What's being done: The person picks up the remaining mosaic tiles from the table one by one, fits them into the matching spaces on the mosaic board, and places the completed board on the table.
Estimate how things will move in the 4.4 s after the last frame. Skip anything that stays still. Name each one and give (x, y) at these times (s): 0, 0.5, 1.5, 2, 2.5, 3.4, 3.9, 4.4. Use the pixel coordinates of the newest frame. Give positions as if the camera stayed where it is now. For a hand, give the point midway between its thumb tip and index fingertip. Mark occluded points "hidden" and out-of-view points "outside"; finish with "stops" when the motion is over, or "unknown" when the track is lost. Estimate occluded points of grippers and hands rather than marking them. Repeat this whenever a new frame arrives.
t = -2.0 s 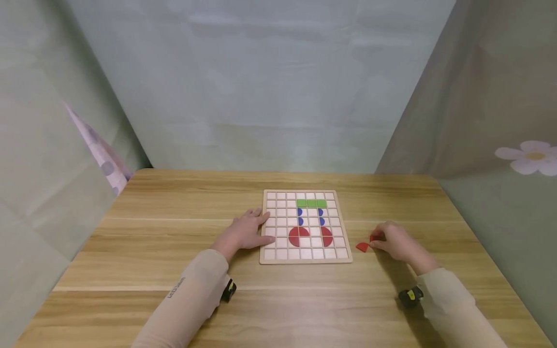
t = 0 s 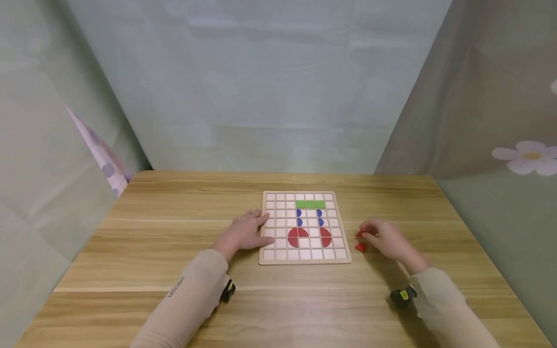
red quarter-circle tile: (360, 234) (354, 234) (340, 234) (334, 234) (326, 234) (318, 237) (314, 238) (313, 239)
right hand: (352, 233) (345, 233) (331, 234) (324, 234) (315, 235) (308, 236) (305, 238) (303, 240)

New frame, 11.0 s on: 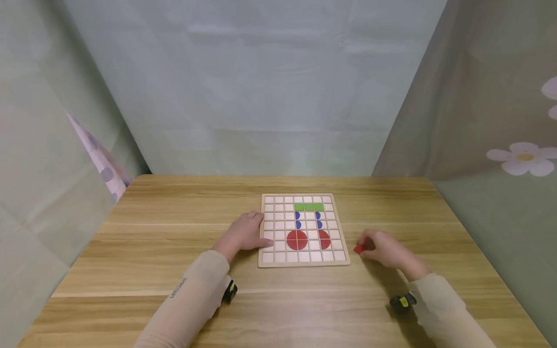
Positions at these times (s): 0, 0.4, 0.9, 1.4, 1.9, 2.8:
red quarter-circle tile: (359, 248) (358, 245) (353, 240) (341, 238) (334, 238) (323, 233)
right hand: (351, 252) (350, 247) (341, 243) (332, 241) (324, 239) (314, 236)

